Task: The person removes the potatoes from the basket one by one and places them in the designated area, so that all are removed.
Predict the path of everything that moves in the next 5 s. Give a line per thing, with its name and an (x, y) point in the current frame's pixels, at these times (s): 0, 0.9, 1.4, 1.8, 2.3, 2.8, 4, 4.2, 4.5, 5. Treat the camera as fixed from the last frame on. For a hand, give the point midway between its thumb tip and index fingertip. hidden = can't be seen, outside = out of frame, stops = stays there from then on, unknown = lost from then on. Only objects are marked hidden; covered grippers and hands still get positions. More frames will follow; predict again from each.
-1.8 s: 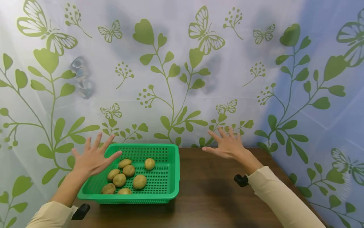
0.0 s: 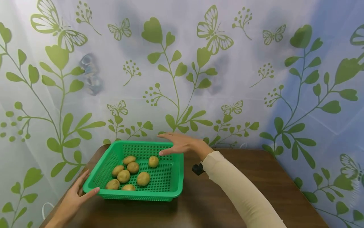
small round yellow potato: (154, 161) (154, 161) (154, 161) (153, 161) (153, 163) (149, 163) (156, 154) (160, 154) (168, 153) (181, 151)
right hand: (159, 145) (144, 152) (146, 157) (150, 161) (153, 167) (149, 166) (156, 158) (160, 158) (168, 156) (182, 155)

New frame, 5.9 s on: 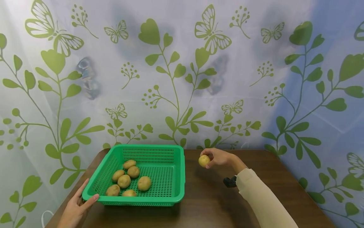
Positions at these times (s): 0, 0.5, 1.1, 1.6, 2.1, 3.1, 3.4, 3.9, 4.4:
right hand: (206, 164) (209, 170) (208, 168) (204, 156) (188, 152) (155, 157) (147, 164) (143, 174) (143, 183)

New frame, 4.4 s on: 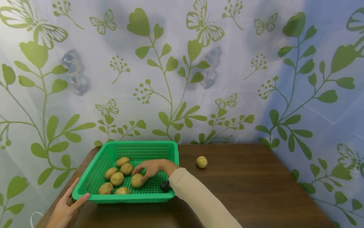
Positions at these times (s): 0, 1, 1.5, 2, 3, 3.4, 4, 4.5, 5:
plump yellow potato: (137, 181) (136, 173) (140, 165) (151, 159) (174, 154) (182, 153) (193, 154) (201, 156) (211, 156)
right hand: (137, 180) (137, 174) (141, 165) (152, 159) (174, 154) (183, 153) (194, 154) (201, 155) (212, 157)

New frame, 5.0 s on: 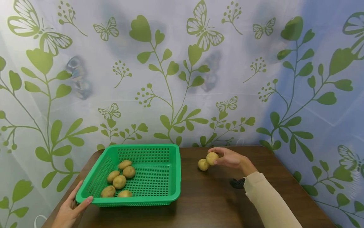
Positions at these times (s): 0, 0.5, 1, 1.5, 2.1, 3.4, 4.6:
plump yellow potato: (212, 158) (217, 166) stops
right hand: (213, 159) (218, 165) (218, 167) (219, 165) (214, 158) (185, 155) (161, 156)

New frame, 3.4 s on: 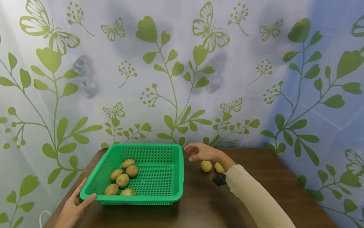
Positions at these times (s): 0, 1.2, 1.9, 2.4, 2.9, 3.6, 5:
brownish potato: (132, 171) (132, 171) (132, 171) (132, 171) (132, 171) (136, 171) (138, 154)
right hand: (188, 155) (164, 156) (140, 161) (131, 166) (131, 173) (135, 175) (137, 156)

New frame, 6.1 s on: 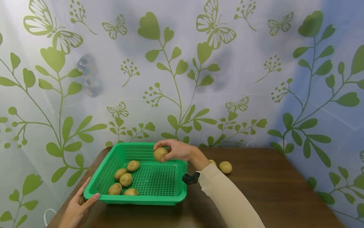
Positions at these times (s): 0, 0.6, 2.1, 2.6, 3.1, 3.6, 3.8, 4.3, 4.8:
brownish potato: (161, 155) (175, 154) (209, 158) (222, 158) (234, 162) (238, 166) stops
right hand: (159, 157) (174, 157) (209, 159) (222, 159) (235, 162) (238, 165) (237, 166) (238, 167) (241, 167)

